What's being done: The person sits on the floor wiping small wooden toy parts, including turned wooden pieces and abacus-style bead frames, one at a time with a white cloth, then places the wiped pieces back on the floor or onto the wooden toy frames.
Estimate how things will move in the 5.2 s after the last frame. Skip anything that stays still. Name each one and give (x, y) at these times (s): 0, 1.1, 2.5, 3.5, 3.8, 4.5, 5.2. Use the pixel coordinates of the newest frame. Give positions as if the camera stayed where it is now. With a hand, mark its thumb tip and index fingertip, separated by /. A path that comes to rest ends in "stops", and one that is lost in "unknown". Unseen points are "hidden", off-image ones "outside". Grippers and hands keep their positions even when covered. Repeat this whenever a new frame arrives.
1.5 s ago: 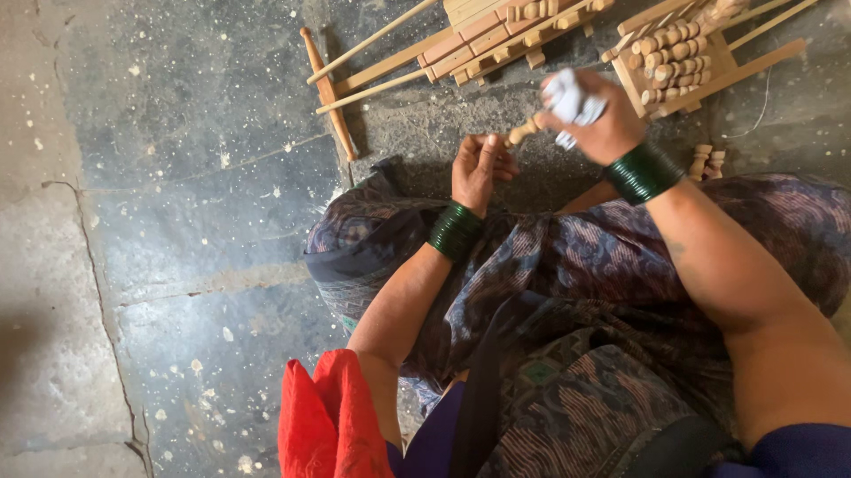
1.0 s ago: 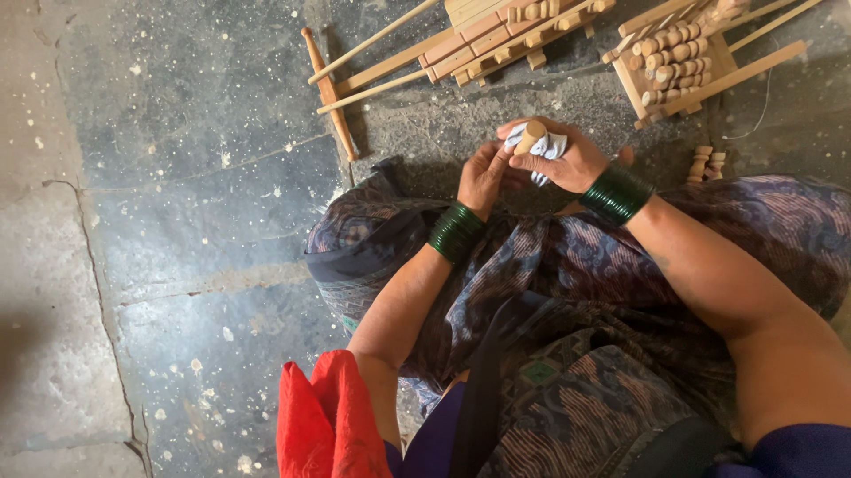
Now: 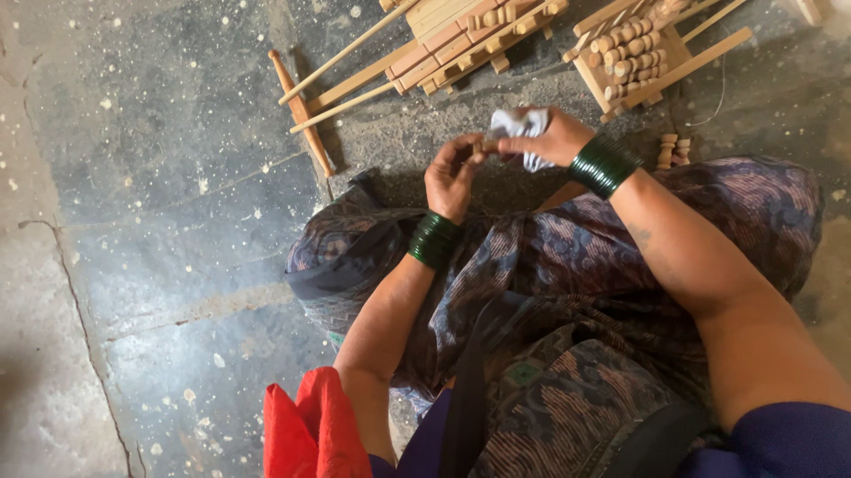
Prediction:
white cloth: (524, 133) (519, 133) (654, 57) (574, 0) outside (573, 19) (534, 134)
tan turned wooden spindle: (484, 150) (484, 133) hidden hidden hidden hidden hidden
pale turned wooden spindle: hidden hidden hidden hidden hidden outside (502, 122)
left hand: (480, 158)/(478, 140) (476, 150)/(468, 142) (505, 176)/(508, 160) (514, 177)/(517, 160) (518, 180)/(522, 164) (520, 170)/(520, 146) (512, 160)/(495, 122)
right hand: (504, 145)/(503, 133) (508, 140)/(497, 110) (646, 64)/(654, 56) unknown

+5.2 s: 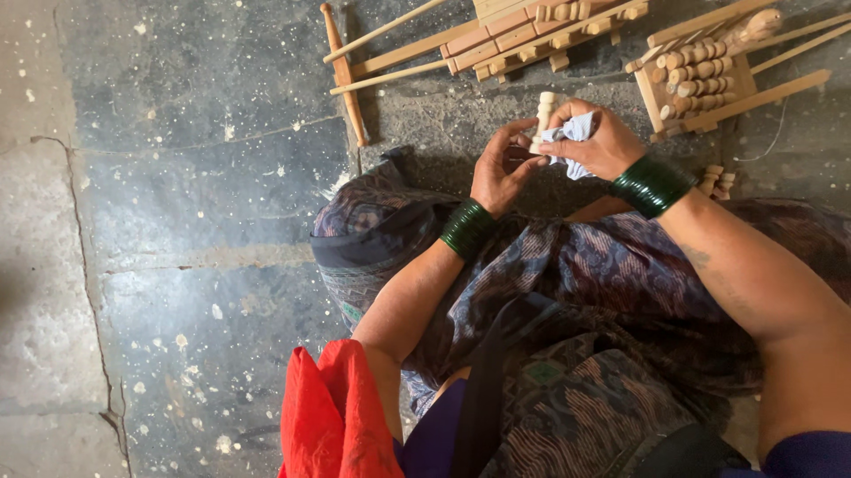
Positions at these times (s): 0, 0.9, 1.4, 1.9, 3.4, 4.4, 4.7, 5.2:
white cloth: (572, 141) (550, 150) (565, 132) (585, 108) (568, 140) (531, 164) (534, 162) (578, 133)
pale turned wooden spindle: (543, 122) (546, 139) (547, 148) (545, 126) (529, 131) (509, 151) (494, 149) (510, 141)
left hand: (545, 162)/(535, 121) (540, 160)/(536, 142) (543, 167)/(542, 151) (537, 159)/(531, 138) (509, 142)/(506, 132) (523, 157)/(516, 137) (499, 147)/(506, 139) (501, 146)/(500, 138)
right hand: (545, 149)/(555, 136) (533, 143)/(532, 132) (547, 120)/(546, 114) (587, 80)/(579, 77) (542, 133)/(540, 121) (527, 156)/(516, 140) (534, 165)/(520, 144) (552, 127)/(566, 132)

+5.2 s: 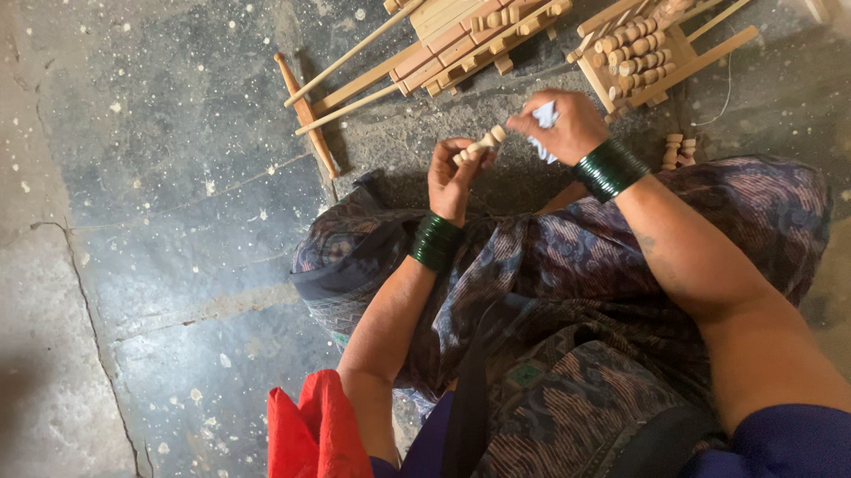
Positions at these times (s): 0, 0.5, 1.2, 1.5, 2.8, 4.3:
white cloth: (544, 126) (535, 143) (614, 67) (633, 33) outside (510, 110)
pale turned wooden spindle: (480, 146) (475, 142) (595, 54) hidden (633, 17) (633, 17)
light tan turned wooden spindle: (495, 20) (495, 20) (495, 20) (495, 20) (495, 20) (496, 125)
left hand: (471, 153)/(469, 145) (462, 148)/(465, 140) (494, 164)/(497, 149) (501, 169)/(504, 154) (533, 177)/(535, 164) (503, 146)/(500, 133)
right hand: (517, 125)/(533, 128) (509, 136)/(496, 122) (589, 59)/(588, 44) (619, 39)/(623, 24) outside (515, 78)/(511, 77)

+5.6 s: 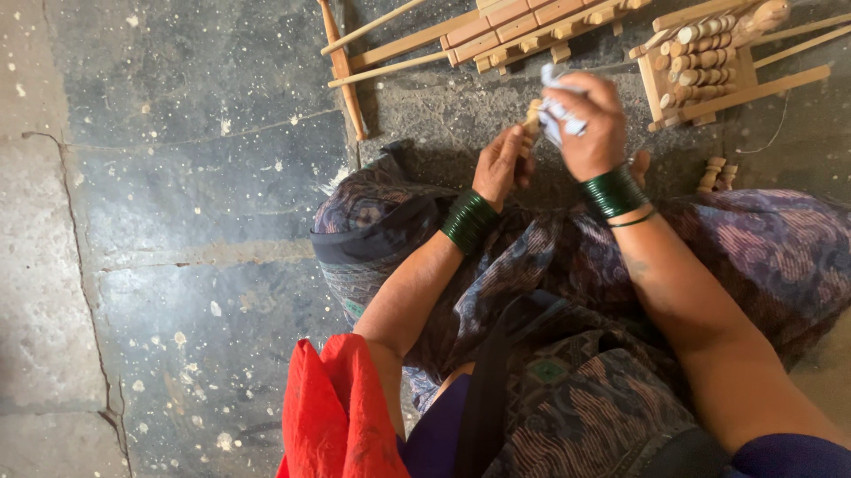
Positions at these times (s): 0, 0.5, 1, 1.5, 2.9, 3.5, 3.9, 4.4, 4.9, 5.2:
white cloth: (558, 109) (568, 109) (554, 124) (556, 132) (579, 117) (568, 149) (570, 146) (579, 150) (573, 135) (569, 142)
light tan turned wooden spindle: (532, 119) (546, 125) (537, 132) (528, 139) (538, 135) (536, 128) (540, 136) (547, 130) (528, 123) (533, 135)
left hand: (515, 127)/(533, 137) (531, 138)/(532, 123) (540, 151)/(507, 106) (548, 152)/(515, 101) (559, 176)/(531, 100) (565, 170)/(523, 94) (556, 176)/(534, 111) (563, 179)/(539, 106) (533, 138)/(509, 101) (527, 139)/(512, 109)
right hand: (550, 108)/(548, 92) (585, 103)/(577, 82) (547, 132)/(540, 110) (553, 137)/(546, 125) (558, 123)/(554, 106) (550, 138)/(550, 119) (550, 150)/(556, 123) (554, 153)/(551, 142) (554, 131)/(545, 117) (544, 146)/(531, 120)

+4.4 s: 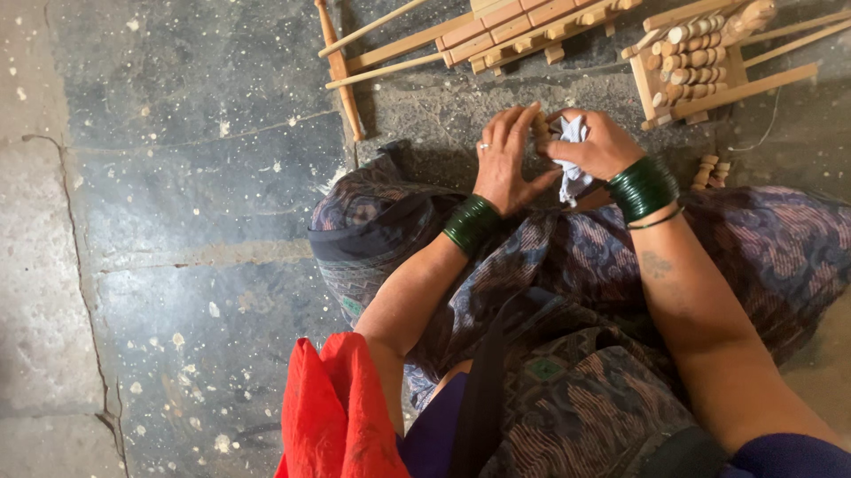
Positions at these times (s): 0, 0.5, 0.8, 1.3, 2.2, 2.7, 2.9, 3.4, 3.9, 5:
white cloth: (573, 149) (567, 134) (563, 140) (712, 39) (711, 63) (714, 33) outside outside (582, 10) (587, 26)
light tan turned wooden spindle: (541, 130) (523, 124) (530, 135) (685, 35) hidden hidden hidden hidden hidden hidden
left hand: (558, 178)/(533, 105) (527, 137)/(503, 102) (521, 138)/(507, 110) (531, 151)/(524, 125) (538, 171)/(540, 144) (550, 180)/(557, 158) (552, 187)/(561, 166) (558, 198)/(564, 180) (565, 211)/(573, 191) (572, 212)/(577, 194)
right hand: (548, 152)/(546, 141) (548, 130)/(539, 117) (538, 145)/(525, 119) (694, 40)/(691, 28) (704, 68)/(695, 70) (704, 38)/(700, 36) outside outside outside outside

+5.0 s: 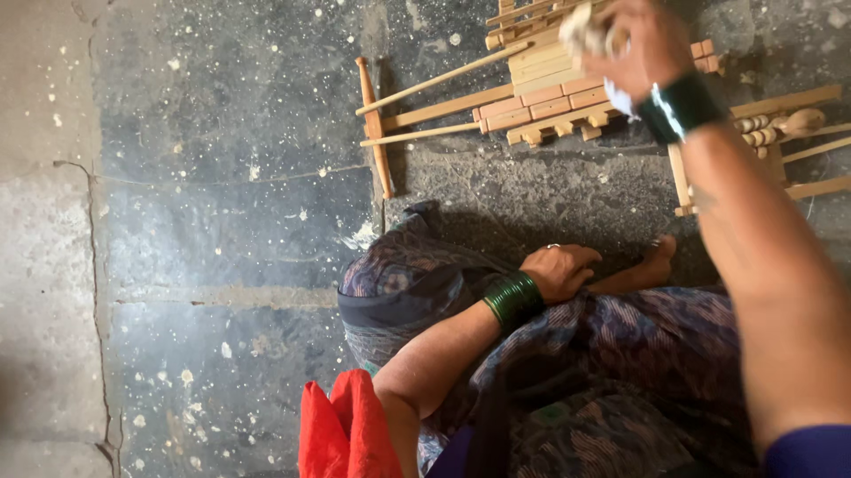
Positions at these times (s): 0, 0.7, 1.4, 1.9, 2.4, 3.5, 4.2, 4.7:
white cloth: (620, 97) (593, 185) (617, 195) (602, 198) (598, 191) (554, 193) (583, 194) (582, 195)
pale turned wooden spindle: (592, 35) (575, 173) (589, 154) (568, 161) (549, 191) (533, 178) (553, 194) (550, 192)
pale turned wooden spindle: (582, 29) (561, 190) (561, 190) (561, 190) (561, 190) hidden hidden hidden
pale turned wooden spindle: (577, 37) (569, 204) (553, 246) (567, 210) (567, 210) hidden hidden hidden
left hand: (591, 273)/(597, 254) (564, 252)/(568, 237) (550, 256)/(552, 249) (567, 227)/(544, 162) (564, 218)/(531, 166) (534, 193)/(523, 164) (566, 226)/(545, 163) (560, 222)/(538, 161)
right hand: (578, 62)/(604, 49) (587, 203)/(576, 163) (587, 172)/(596, 154) (583, 178)/(566, 164) (596, 165)/(578, 154) (547, 207)/(542, 163) (584, 206)/(579, 177) (578, 212)/(573, 188)

